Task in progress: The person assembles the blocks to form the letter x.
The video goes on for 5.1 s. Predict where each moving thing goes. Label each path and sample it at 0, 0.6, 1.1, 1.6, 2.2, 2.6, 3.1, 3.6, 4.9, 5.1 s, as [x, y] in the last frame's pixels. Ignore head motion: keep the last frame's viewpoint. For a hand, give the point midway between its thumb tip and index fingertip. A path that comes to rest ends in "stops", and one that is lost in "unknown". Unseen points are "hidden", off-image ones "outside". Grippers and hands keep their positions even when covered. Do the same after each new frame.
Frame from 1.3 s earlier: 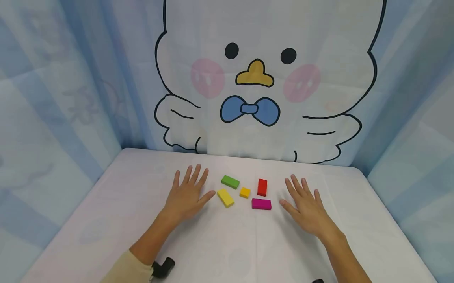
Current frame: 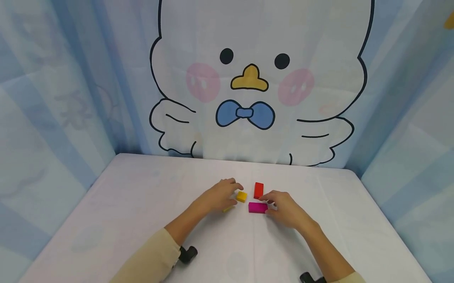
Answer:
small orange-yellow square block: [242, 197] [242, 197] [243, 198] [243, 199] [242, 205] [239, 214] [241, 220] stops
left hand: [241, 196] [247, 197] [248, 199] [247, 200] [246, 207] [244, 216] [246, 222] [245, 220] [236, 236] [236, 237]

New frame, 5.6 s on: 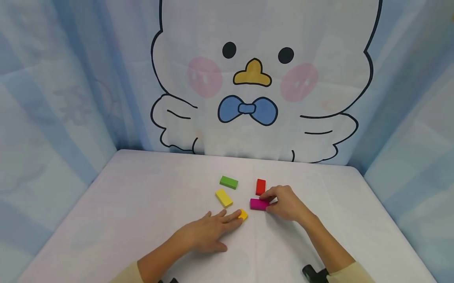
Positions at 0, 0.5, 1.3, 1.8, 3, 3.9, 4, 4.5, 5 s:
magenta rectangular block: [259, 204] [262, 207] [264, 216] [262, 221] [257, 227] [253, 228] stops
right hand: [264, 202] [266, 205] [268, 217] [266, 221] [264, 226] [257, 228] stops

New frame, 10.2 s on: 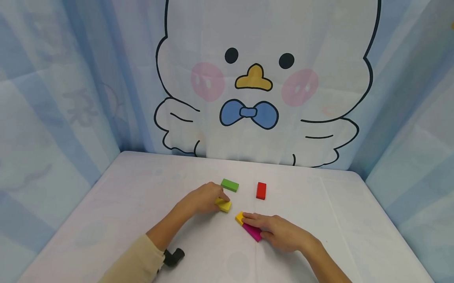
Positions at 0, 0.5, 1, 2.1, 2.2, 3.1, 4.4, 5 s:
yellow rectangular block: [223, 205] [222, 208] [221, 211] [226, 222] [226, 223] [227, 225] [232, 228] [232, 228]
left hand: [226, 205] [224, 208] [223, 211] [227, 222] [228, 222] [228, 226] [233, 230] [233, 229]

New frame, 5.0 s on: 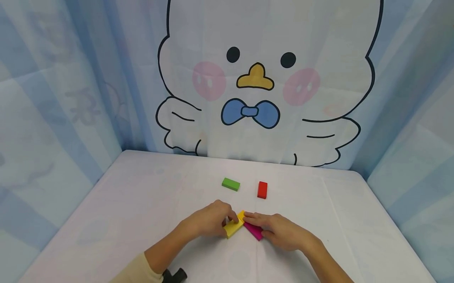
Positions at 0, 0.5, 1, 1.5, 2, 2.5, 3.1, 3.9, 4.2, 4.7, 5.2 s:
right hand: [252, 224] [252, 224] [253, 224] [253, 222] [261, 213] [269, 198] [265, 188] stops

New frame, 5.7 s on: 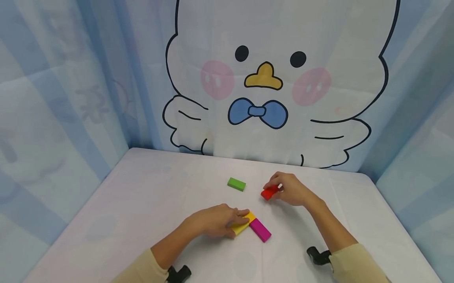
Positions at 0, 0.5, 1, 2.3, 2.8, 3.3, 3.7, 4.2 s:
red rectangular block: [270, 192] [269, 197] [265, 204] [259, 209] stops
right hand: [268, 191] [268, 196] [263, 204] [257, 211] [257, 210] [257, 211] [258, 209] [259, 219]

